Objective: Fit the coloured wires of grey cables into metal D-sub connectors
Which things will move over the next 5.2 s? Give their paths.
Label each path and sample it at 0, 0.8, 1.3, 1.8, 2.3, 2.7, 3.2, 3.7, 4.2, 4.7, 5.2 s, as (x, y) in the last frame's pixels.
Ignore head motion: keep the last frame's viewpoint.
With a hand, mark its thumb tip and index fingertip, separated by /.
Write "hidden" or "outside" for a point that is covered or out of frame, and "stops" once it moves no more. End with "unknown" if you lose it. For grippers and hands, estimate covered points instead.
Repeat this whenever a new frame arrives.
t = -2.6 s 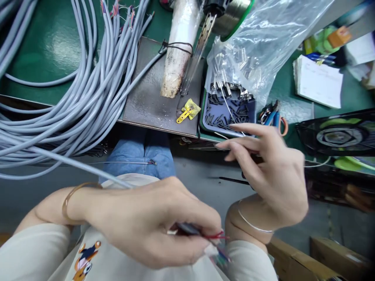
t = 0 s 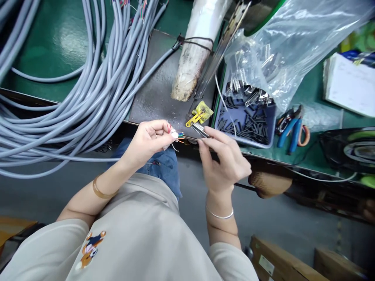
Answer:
grey cable with coloured wire ends: (174, 135) (178, 133) (179, 132) (180, 125) (181, 119) (180, 121) (180, 125) (179, 121) (181, 118) (179, 128) (177, 130)
metal D-sub connector: (200, 130) (192, 130) (192, 128) (191, 123) (193, 119) (191, 121) (190, 124) (189, 121) (193, 117) (189, 126) (187, 129)
thin silver solder wire: (223, 104) (216, 104) (215, 102) (213, 98) (212, 95) (213, 96) (213, 98) (217, 100) (221, 103) (226, 106) (208, 115)
left hand: (185, 137)/(170, 140) (194, 135)/(178, 142) (191, 134)/(177, 143) (187, 127)/(176, 133) (187, 123)/(175, 128) (186, 125)/(175, 130) (188, 126)/(177, 135) (185, 125)/(176, 131) (186, 121)/(176, 129) (186, 133)/(177, 136) (184, 136)/(174, 134)
right hand: (199, 142)/(197, 142) (198, 138)/(200, 141) (195, 137)/(198, 139) (193, 133)/(196, 134) (194, 127)/(196, 129) (193, 131)/(195, 133) (195, 131)/(198, 133) (192, 130)/(195, 133) (190, 128)/(193, 130) (234, 146)/(258, 132) (191, 140)/(193, 142)

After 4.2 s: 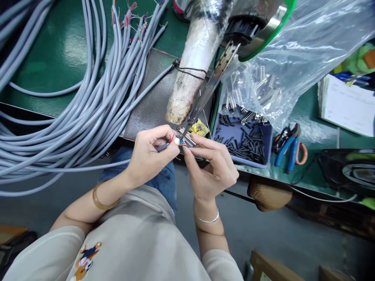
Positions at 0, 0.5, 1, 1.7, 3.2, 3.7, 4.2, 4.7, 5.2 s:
grey cable with coloured wire ends: (175, 140) (173, 149) (171, 150) (174, 141) (174, 139) (173, 138) (173, 142) (169, 153) (171, 155)
metal D-sub connector: (187, 138) (183, 147) (181, 150) (184, 139) (185, 137) (184, 137) (183, 142) (183, 151) (182, 152)
thin silver solder wire: (215, 128) (219, 132) (202, 137) hidden hidden hidden hidden hidden hidden
left hand: (180, 143)/(170, 150) (179, 155)/(171, 157) (178, 157)/(168, 154) (178, 146)/(170, 146) (179, 142)/(170, 144) (179, 143)/(170, 144) (180, 148)/(168, 147) (178, 159)/(167, 156) (181, 162)/(167, 157)
right hand: (184, 148)/(187, 152) (228, 173)/(250, 164) (185, 160)/(187, 163) (188, 152)/(189, 154) (187, 147)/(188, 150) (185, 147)/(187, 154) (186, 154)/(187, 156) unknown

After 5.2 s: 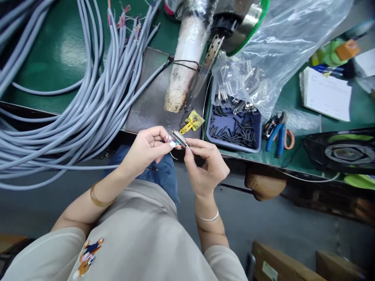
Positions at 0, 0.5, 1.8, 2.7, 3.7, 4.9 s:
grey cable with coloured wire ends: (171, 142) (172, 130) stops
metal D-sub connector: (180, 139) (180, 128) (181, 124) (179, 126) (177, 125) (177, 122)
left hand: (181, 147)/(167, 144) (178, 135)/(167, 134) (180, 135)/(169, 133) (180, 137)/(169, 134) (177, 135)/(166, 133) (181, 134)/(169, 132)
right hand: (186, 149)/(187, 153) (186, 142)/(189, 146) (185, 135)/(187, 141) (183, 137)/(184, 143) (183, 136)/(182, 140) (183, 134)/(184, 137)

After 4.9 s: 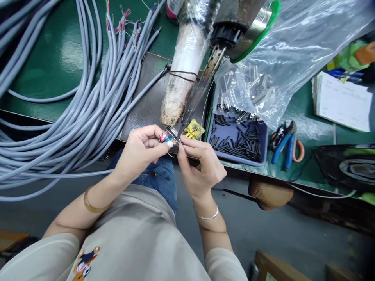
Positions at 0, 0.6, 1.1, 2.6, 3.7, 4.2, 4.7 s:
grey cable with coloured wire ends: (166, 140) (167, 139) (167, 139) (168, 160) (162, 167) (167, 164) (173, 163)
metal D-sub connector: (174, 135) (174, 134) (174, 135) (181, 161) (181, 157) (180, 162) (182, 160)
left hand: (177, 148)/(165, 145) (178, 145)/(166, 143) (180, 145)/(166, 144) (172, 166)/(165, 160) (174, 171)/(172, 165) (172, 167)/(166, 165) (170, 169)/(175, 169)
right hand: (180, 147)/(180, 151) (179, 144)/(180, 147) (175, 147)/(178, 153) (181, 171)/(184, 179) (185, 162)/(188, 166) (183, 166)/(187, 170) (186, 160)/(191, 167)

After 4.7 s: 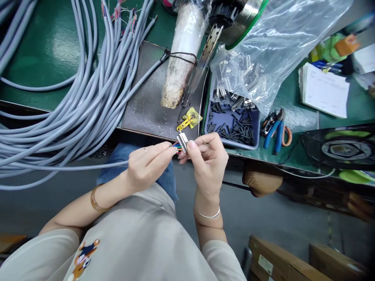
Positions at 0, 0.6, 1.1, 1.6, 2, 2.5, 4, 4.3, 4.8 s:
grey cable with coloured wire ends: (174, 146) (161, 137) (162, 128) (163, 128) (163, 126) (163, 129) (164, 128) (165, 127) (166, 136)
metal D-sub connector: (183, 143) (177, 127) (178, 118) (177, 119) (176, 119) (176, 119) (177, 119) (177, 120) (179, 127)
left hand: (171, 152)/(176, 151) (169, 135)/(167, 138) (170, 125)/(170, 127) (173, 127)/(171, 128) (174, 127)/(170, 129) (172, 128)/(171, 131) (170, 127)/(171, 130) (171, 128)/(171, 131) (171, 137)/(173, 139)
right hand: (186, 142)/(191, 149) (187, 143)/(187, 142) (182, 131)/(183, 134) (181, 131)/(183, 133) (182, 131)/(183, 134) (181, 131)/(183, 133) (180, 131)/(181, 133) (179, 132)/(182, 137) (183, 136)/(186, 138)

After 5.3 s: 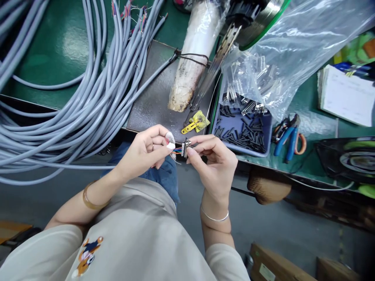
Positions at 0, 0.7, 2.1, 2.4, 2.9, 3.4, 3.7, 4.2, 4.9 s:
grey cable with coloured wire ends: (173, 148) (176, 151) (166, 150) (168, 146) (173, 141) (168, 135) (169, 131) stops
metal D-sub connector: (186, 148) (189, 147) (186, 146) (180, 143) (182, 137) (183, 129) (183, 125) stops
thin silver solder wire: hidden hidden hidden (194, 128) (202, 117) hidden hidden hidden hidden
left hand: (180, 147)/(169, 145) (174, 156)/(179, 162) (171, 158)/(174, 149) (163, 159)/(165, 155) (179, 147)/(170, 146) (176, 136)/(170, 139) (177, 134)/(172, 135) (180, 131)/(173, 134) (178, 131)/(172, 131)
right hand: (187, 148)/(192, 156) (206, 152)/(209, 157) (213, 154)/(219, 153) (184, 156)/(183, 161) (185, 152)/(186, 155) (187, 143)/(189, 149) (187, 139)/(189, 144) (187, 136)/(189, 142) (185, 135)/(186, 140)

